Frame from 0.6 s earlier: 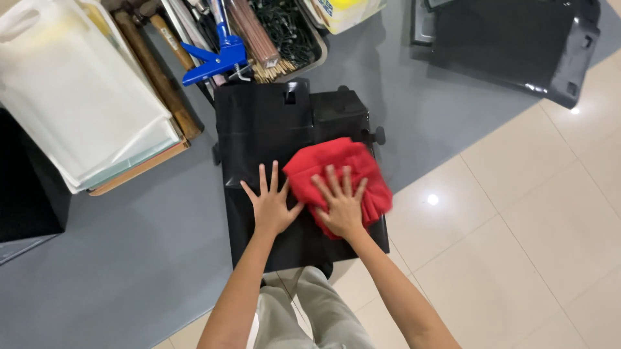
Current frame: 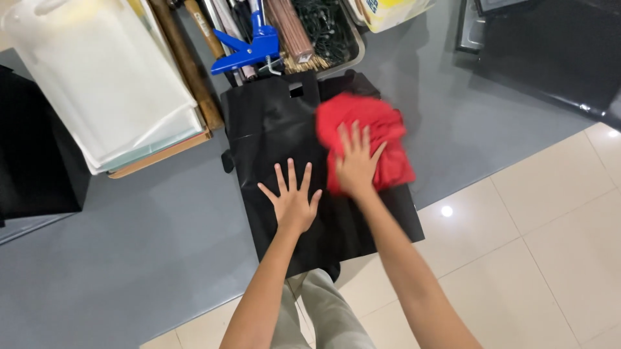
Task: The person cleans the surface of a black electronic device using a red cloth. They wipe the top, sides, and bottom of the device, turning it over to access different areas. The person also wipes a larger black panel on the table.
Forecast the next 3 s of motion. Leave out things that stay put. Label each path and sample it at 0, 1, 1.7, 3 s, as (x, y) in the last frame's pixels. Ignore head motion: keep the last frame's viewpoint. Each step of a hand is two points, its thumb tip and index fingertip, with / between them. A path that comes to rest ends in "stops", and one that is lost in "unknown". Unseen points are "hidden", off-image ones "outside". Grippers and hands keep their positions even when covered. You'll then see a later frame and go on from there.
red cloth: (364, 143) (379, 198) (342, 200) (325, 132)
black plastic panel with tabs: (315, 174) (308, 168) (322, 175) (336, 192)
left hand: (319, 191)/(308, 164) (317, 190)/(303, 164) (303, 216)/(275, 178) (267, 218)/(255, 176)
right hand: (335, 152)/(342, 124) (357, 214)/(361, 185) (326, 217)/(320, 189) (293, 136)/(297, 113)

